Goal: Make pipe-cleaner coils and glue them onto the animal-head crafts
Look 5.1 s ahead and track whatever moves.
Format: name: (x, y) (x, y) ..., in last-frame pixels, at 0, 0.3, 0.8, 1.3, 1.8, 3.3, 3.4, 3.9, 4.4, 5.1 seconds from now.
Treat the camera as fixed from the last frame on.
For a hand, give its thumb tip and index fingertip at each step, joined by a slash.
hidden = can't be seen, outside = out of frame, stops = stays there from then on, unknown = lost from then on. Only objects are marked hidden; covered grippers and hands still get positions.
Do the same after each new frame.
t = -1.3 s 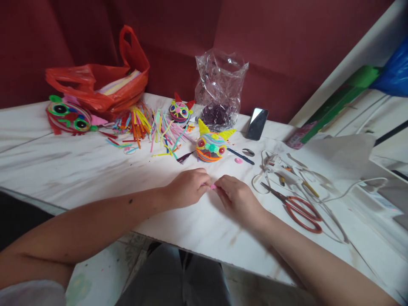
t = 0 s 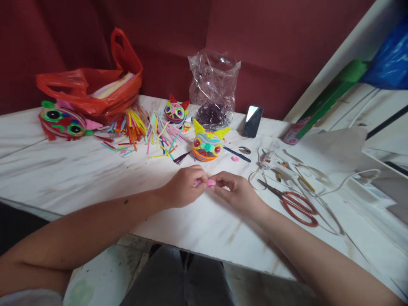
right hand: (210, 186)/(208, 186) (211, 179)/(211, 182) (212, 185)/(211, 190) (210, 181)/(210, 182) (213, 177)/(213, 182) (215, 185)/(216, 192) (214, 186)/(216, 193) (214, 178)/(212, 184) (211, 187)/(210, 191) (212, 178)/(212, 183)

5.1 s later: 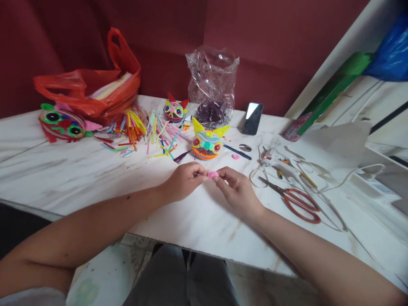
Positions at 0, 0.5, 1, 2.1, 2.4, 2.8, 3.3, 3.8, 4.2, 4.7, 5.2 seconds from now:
pink pipe-cleaner coil: (213, 175) (211, 170) (218, 161) (215, 161) (221, 165) (223, 165) (217, 170) (222, 165) (220, 164) (220, 164) (215, 170)
left hand: (208, 177)/(206, 180) (208, 167)/(205, 172) (215, 162)/(212, 166) (212, 161)/(209, 164) (217, 168)/(214, 172) (215, 169)/(214, 173) (210, 166)/(208, 173) (220, 168)/(218, 169) (220, 166)/(217, 168) (220, 167)/(215, 172) (217, 173)/(214, 175)
right hand: (212, 176)/(212, 181) (214, 173)/(211, 174) (218, 162)/(216, 169) (218, 168)/(214, 166) (221, 164)/(219, 173) (224, 163)/(223, 173) (216, 169)/(219, 179) (221, 164)/(221, 175) (219, 168)/(217, 176) (220, 166)/(219, 175) (222, 170)/(218, 168)

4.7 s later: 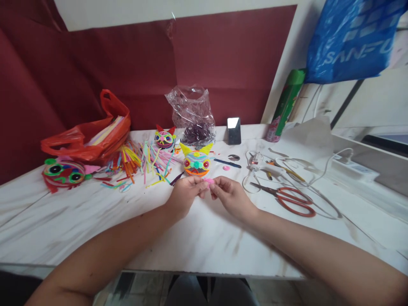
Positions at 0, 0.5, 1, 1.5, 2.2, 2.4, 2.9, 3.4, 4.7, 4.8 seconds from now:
pink pipe-cleaner coil: (209, 182) (206, 188) (210, 188) (212, 190) (206, 187) (205, 184) (190, 168) stops
white hot glue gun: (270, 169) (270, 169) (270, 169) (270, 169) (273, 164) (273, 162) (240, 158) (231, 173) stops
left hand: (209, 184)/(206, 189) (208, 190)/(207, 192) (211, 189)/(209, 191) (212, 192)/(209, 194) (207, 187)/(204, 189) (205, 184)/(202, 186) (193, 168)/(188, 169) stops
right hand: (208, 184)/(210, 191) (211, 186)/(209, 185) (212, 184)/(213, 188) (212, 186)/(213, 190) (261, 164)/(262, 161) (263, 163)/(264, 159) (238, 166)/(230, 169) (228, 184)/(225, 189) stops

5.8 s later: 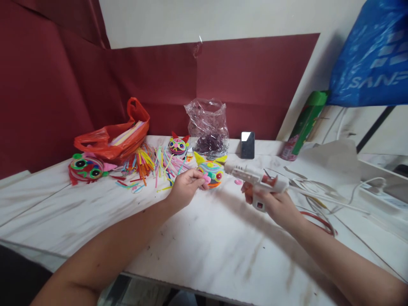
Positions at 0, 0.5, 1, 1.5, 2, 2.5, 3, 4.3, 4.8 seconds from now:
pink pipe-cleaner coil: (207, 179) (212, 182) (216, 188) (229, 209) (230, 211) (226, 199) (229, 205) (225, 211) (230, 198)
white hot glue gun: (259, 181) (289, 173) (288, 184) (291, 189) stops
left hand: (208, 179)/(206, 180) (213, 182)/(211, 183) (217, 189)/(215, 191) (230, 210)/(227, 211) (231, 211)/(228, 212) (225, 200)/(223, 201) (228, 206)/(224, 208) (225, 210)/(223, 213) (229, 208)/(226, 207)
right hand: (253, 188)/(247, 193) (289, 175)/(289, 171) (282, 181)/(282, 179) (233, 201)/(232, 206) (232, 205)/(231, 208) (232, 204)/(226, 208) (229, 207)/(230, 212) (223, 209)/(223, 207) (230, 197)/(229, 190)

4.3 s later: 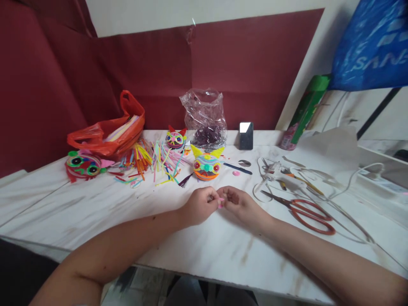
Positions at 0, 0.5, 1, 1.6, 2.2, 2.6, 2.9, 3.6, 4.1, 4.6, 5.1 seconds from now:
pink pipe-cleaner coil: (220, 202) (225, 189) (223, 193) (220, 194) (201, 175) (186, 166) (203, 179) (217, 200) (218, 200) (221, 194) (220, 195)
left hand: (221, 201)/(219, 204) (224, 199)/(221, 198) (225, 194)/(217, 204) (218, 193)/(217, 197) (202, 176)/(199, 179) (188, 165)/(186, 168) (202, 176)/(200, 181) (218, 199)/(213, 202) (217, 200)/(215, 206) (222, 200)/(219, 193) (220, 196)/(218, 199)
right hand: (218, 201)/(218, 198) (225, 188)/(224, 181) (223, 191)/(222, 184) (222, 198)/(217, 189) (224, 196)/(216, 195) (228, 190)/(225, 193) (226, 187)/(223, 193) (218, 202)/(218, 202) (220, 200)/(220, 201) (221, 194)/(223, 190) (221, 199)/(221, 193)

